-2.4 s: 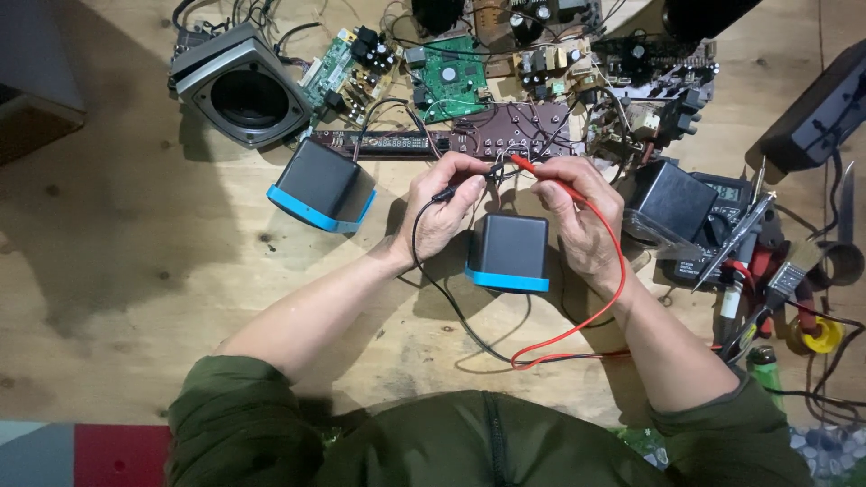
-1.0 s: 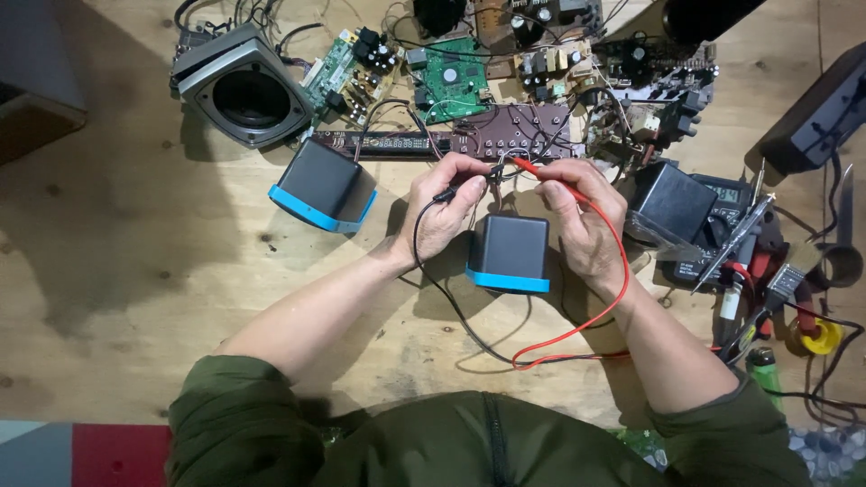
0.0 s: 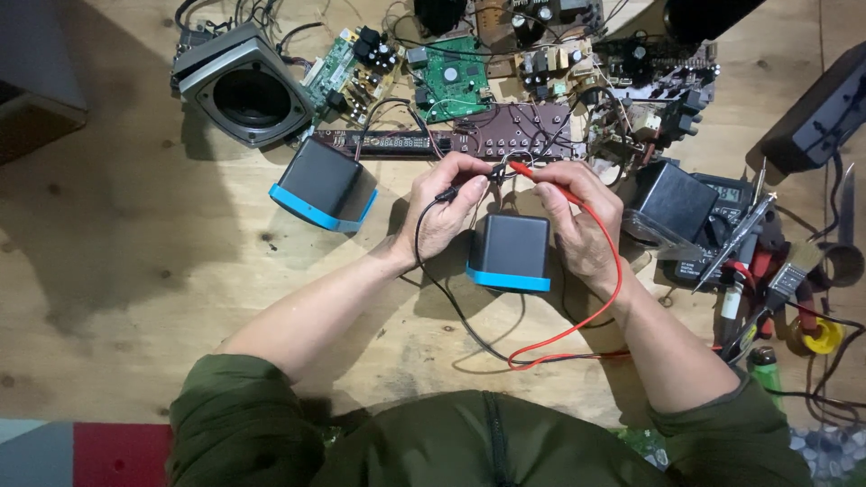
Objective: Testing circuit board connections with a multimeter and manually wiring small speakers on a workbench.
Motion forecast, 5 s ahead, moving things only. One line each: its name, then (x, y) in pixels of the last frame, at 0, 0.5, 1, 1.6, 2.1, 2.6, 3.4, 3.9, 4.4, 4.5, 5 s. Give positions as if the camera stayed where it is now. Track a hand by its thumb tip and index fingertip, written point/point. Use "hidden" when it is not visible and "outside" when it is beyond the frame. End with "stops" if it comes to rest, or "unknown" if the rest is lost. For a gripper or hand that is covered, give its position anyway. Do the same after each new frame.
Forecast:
right hand: (541, 182)/(536, 174) (553, 177)/(546, 171) (558, 171)/(543, 168) (569, 170)/(551, 167) (571, 170)/(553, 167) (579, 166)/(556, 163) (584, 163)/(557, 163) (584, 178)/(564, 173) (582, 177)/(563, 173) (578, 176)/(558, 174) (570, 176)/(552, 173)

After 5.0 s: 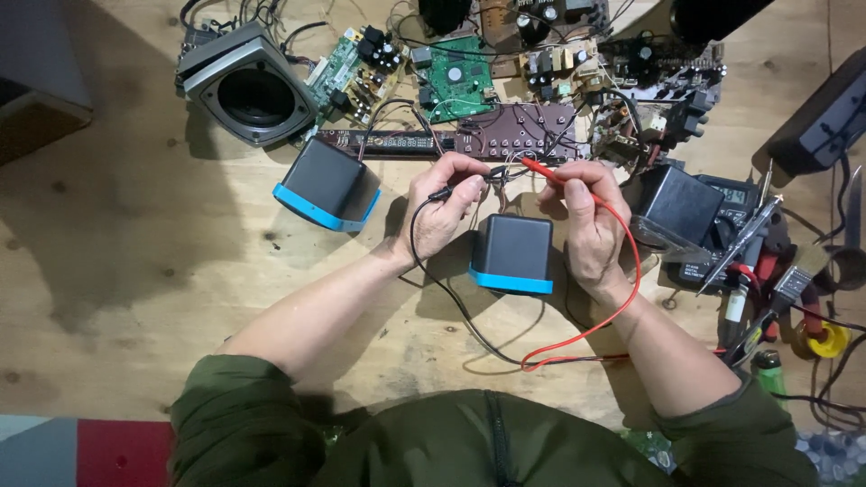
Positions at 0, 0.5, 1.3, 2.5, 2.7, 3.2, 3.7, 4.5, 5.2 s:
red multimeter probe: (545, 172) (543, 176) (532, 183) (535, 182) stops
right hand: (574, 177)/(556, 174) (565, 183)/(549, 177) (534, 191)/(531, 181) (543, 188)/(537, 180) (544, 186)/(538, 184) (547, 185)/(540, 183) (548, 183)/(540, 175) stops

